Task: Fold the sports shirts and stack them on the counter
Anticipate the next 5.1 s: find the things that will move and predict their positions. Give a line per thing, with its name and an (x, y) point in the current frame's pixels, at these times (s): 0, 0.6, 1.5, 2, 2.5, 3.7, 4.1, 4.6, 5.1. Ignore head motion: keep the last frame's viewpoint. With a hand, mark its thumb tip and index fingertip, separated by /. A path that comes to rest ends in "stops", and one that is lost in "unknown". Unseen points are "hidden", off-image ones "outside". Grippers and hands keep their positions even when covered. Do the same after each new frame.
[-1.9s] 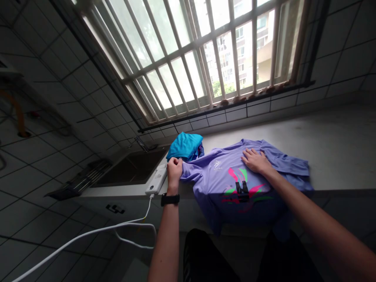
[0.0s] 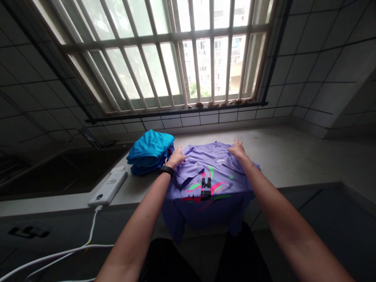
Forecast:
purple sports shirt: (207, 180) (206, 179) (210, 178) (214, 186) (212, 169) (212, 175) (215, 176) (216, 175) (221, 176)
left hand: (185, 159)/(184, 151) (186, 148)/(184, 146) (189, 165)/(192, 158) (181, 204)/(182, 206) (185, 175)/(193, 169) unknown
right hand: (230, 148)/(233, 141) (224, 140)/(223, 139) (233, 158)/(226, 155) (247, 191)/(248, 195) (238, 165)/(229, 160) (256, 172)/(247, 171) (261, 174)/(249, 170) (225, 158)/(230, 152) (213, 162)/(219, 156)

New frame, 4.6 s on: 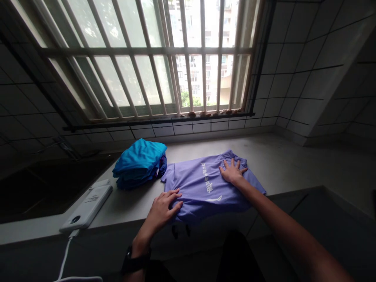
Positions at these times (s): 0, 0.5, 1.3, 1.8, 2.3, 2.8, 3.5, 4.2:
purple sports shirt: (210, 185) (216, 185) (213, 181) (208, 186) (201, 183) (197, 187) (198, 190) (196, 180)
left hand: (183, 203)/(184, 200) (191, 196)/(190, 185) (190, 217)/(196, 198) (175, 215)/(188, 209) (181, 173)/(180, 162) (200, 193)/(191, 189) (175, 211)/(184, 206) (199, 195)/(196, 182)
right hand: (219, 167)/(224, 161) (207, 171)/(213, 165) (217, 196)/(212, 187) (238, 205)/(222, 204) (220, 160)/(213, 149) (212, 175)/(206, 171) (218, 211)/(207, 209) (210, 184)/(211, 174)

